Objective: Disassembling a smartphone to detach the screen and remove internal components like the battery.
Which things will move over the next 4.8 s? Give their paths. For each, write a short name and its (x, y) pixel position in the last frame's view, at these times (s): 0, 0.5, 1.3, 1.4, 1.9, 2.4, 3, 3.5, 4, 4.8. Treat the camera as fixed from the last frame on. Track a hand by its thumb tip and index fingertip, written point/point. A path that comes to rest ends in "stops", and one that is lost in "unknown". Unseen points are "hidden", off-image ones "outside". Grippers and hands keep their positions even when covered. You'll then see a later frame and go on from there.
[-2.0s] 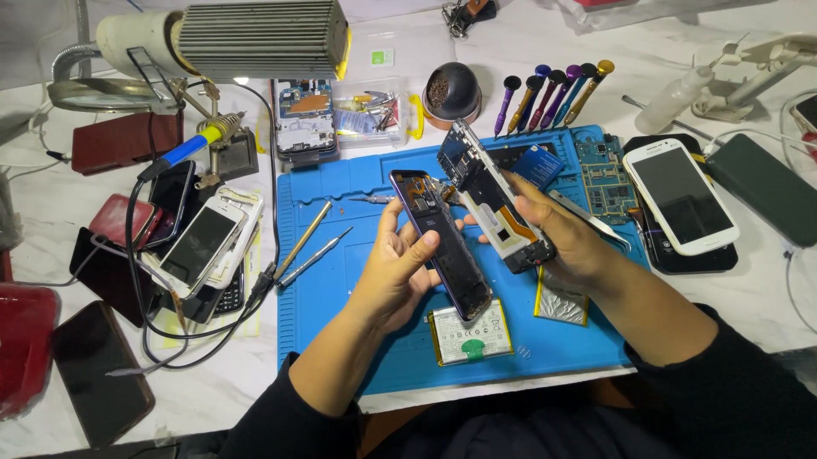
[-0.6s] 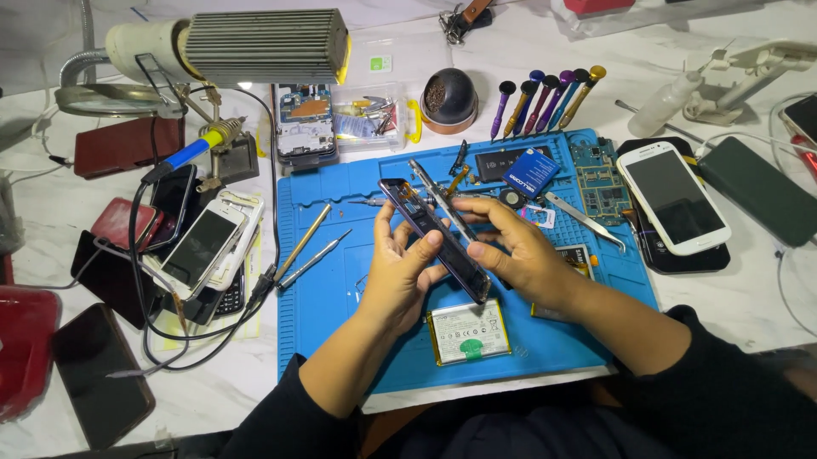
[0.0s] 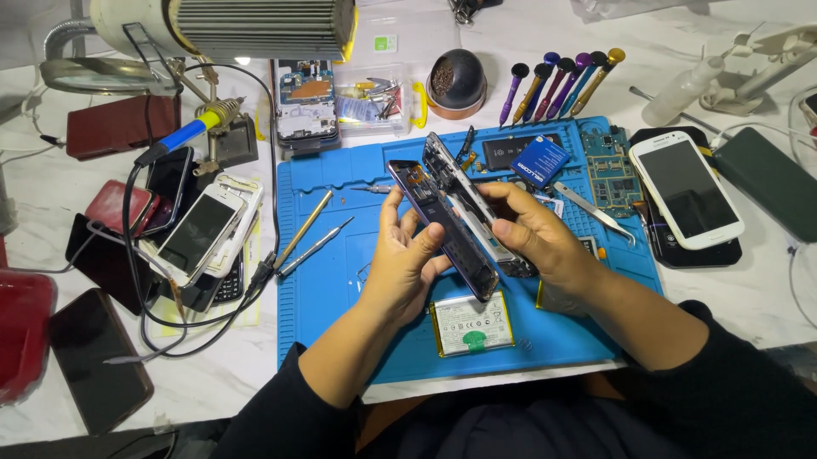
phone chassis with internal components: (475, 205) (464, 215) (452, 226) (450, 224) (448, 227) (447, 229) (454, 220) (448, 228) stops
left hand: (443, 222)/(407, 181) (448, 225)/(404, 181) (455, 226)/(398, 184) (456, 228)/(399, 184) (456, 230)/(400, 188) (455, 231)/(400, 187) (454, 229)/(400, 182) (458, 233)/(398, 186) stops
right hand: (495, 225)/(467, 194) (483, 236)/(461, 201) (465, 249)/(451, 214) (464, 250)/(451, 214) (458, 254)/(444, 216) (457, 255)/(445, 215) (468, 242)/(454, 208) (459, 249)/(449, 212) (455, 254)/(444, 213) (454, 257)/(445, 217)

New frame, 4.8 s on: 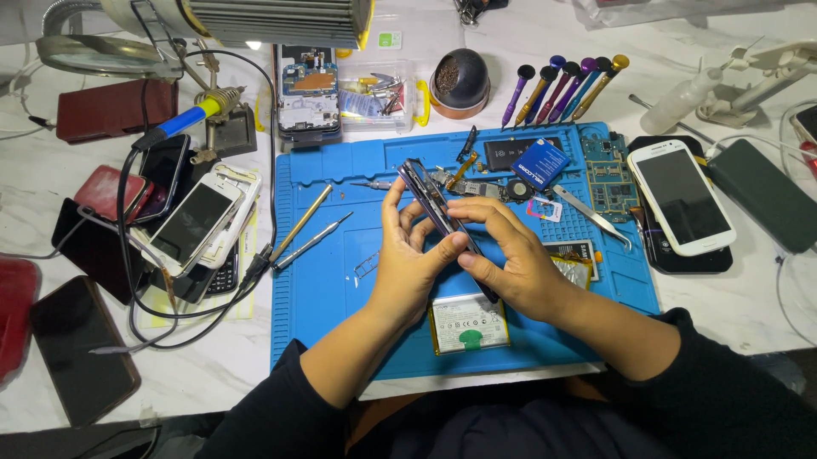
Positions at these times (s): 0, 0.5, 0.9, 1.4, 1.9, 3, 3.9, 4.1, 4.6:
purple phone back cover: (444, 235) (446, 234) (446, 234) (443, 234) (439, 231) (442, 225) (439, 234) (437, 239) (445, 280)
phone chassis with internal components: (451, 228) (452, 229) (451, 230) (450, 228) (445, 225) (448, 219) (445, 230) (444, 238) (456, 281)
left hand: (464, 235)/(400, 181) (464, 235)/(400, 179) (464, 237)/(400, 179) (462, 238)/(399, 180) (454, 231)/(389, 179) (447, 223)/(386, 165) (437, 220)/(401, 173) (435, 221)/(415, 172) (457, 266)/(462, 203)
right hand: (460, 254)/(451, 214) (460, 258)/(449, 216) (460, 263)/(447, 218) (467, 257)/(444, 216) (443, 295)/(437, 219) (460, 263)/(449, 210) (444, 312)/(442, 224) (470, 304)/(448, 226) (499, 227)/(489, 194)

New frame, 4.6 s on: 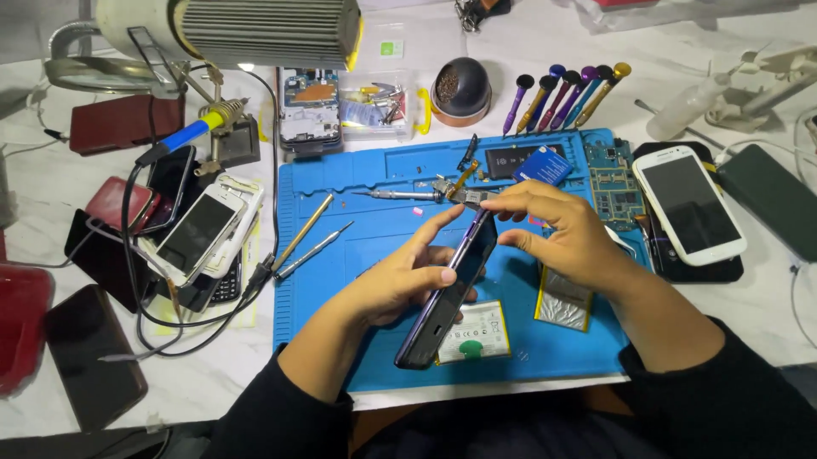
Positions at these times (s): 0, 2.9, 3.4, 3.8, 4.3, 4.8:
purple phone back cover: (443, 288) (539, 154) (555, 137) (545, 143) (502, 188) (486, 198)
phone chassis with internal components: (453, 289) (539, 151) (556, 135) (546, 142) (501, 189) (487, 205)
right hand: (496, 235)/(486, 202) (631, 142)/(632, 141) (644, 133)/(643, 136) (637, 129)/(628, 134) (577, 167)/(574, 164) (554, 174)/(550, 167)

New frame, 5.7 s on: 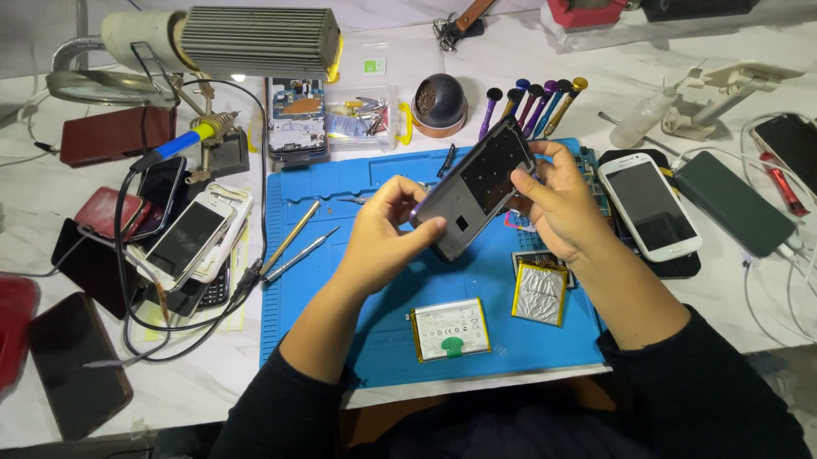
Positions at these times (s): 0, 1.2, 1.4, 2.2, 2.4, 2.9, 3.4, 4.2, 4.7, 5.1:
purple phone back cover: (470, 187) (488, 235) (486, 235) (443, 194) (426, 187) (432, 191) (425, 182) (389, 157) (405, 163) (411, 175)
phone chassis with internal components: (475, 190) hidden hidden (450, 195) (446, 194) (437, 191) (446, 177) (474, 176) (433, 238) (425, 253)
left hand: (442, 221)/(424, 210) (487, 266)/(483, 220) (489, 266)/(483, 211) (473, 225)/(427, 175) (450, 206)/(401, 167) (455, 217)/(412, 157) (447, 211)/(409, 152) (374, 171)/(386, 137) (383, 182)/(408, 150) (388, 186)/(417, 158)
right hand: (514, 170)/(529, 149) (483, 207)/(496, 158) (487, 203)/(495, 159) (474, 233)/(473, 219) (459, 263)/(466, 240) (455, 257)/(462, 248) (471, 230)/(481, 232) (531, 170)/(538, 165) (491, 224)/(483, 185) (478, 234)/(458, 210)

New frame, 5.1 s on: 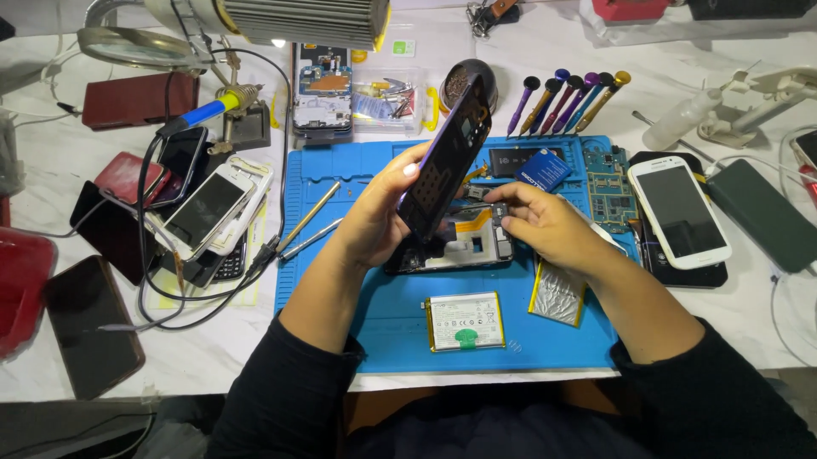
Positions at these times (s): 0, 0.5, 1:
purple phone back cover: (446, 159) (460, 192) (486, 195)
left hand: (422, 168)/(452, 142) (423, 197)/(464, 174) (398, 184)/(458, 183)
right hand: (504, 225)/(485, 200) (532, 187)/(536, 158) (547, 178)/(542, 165)

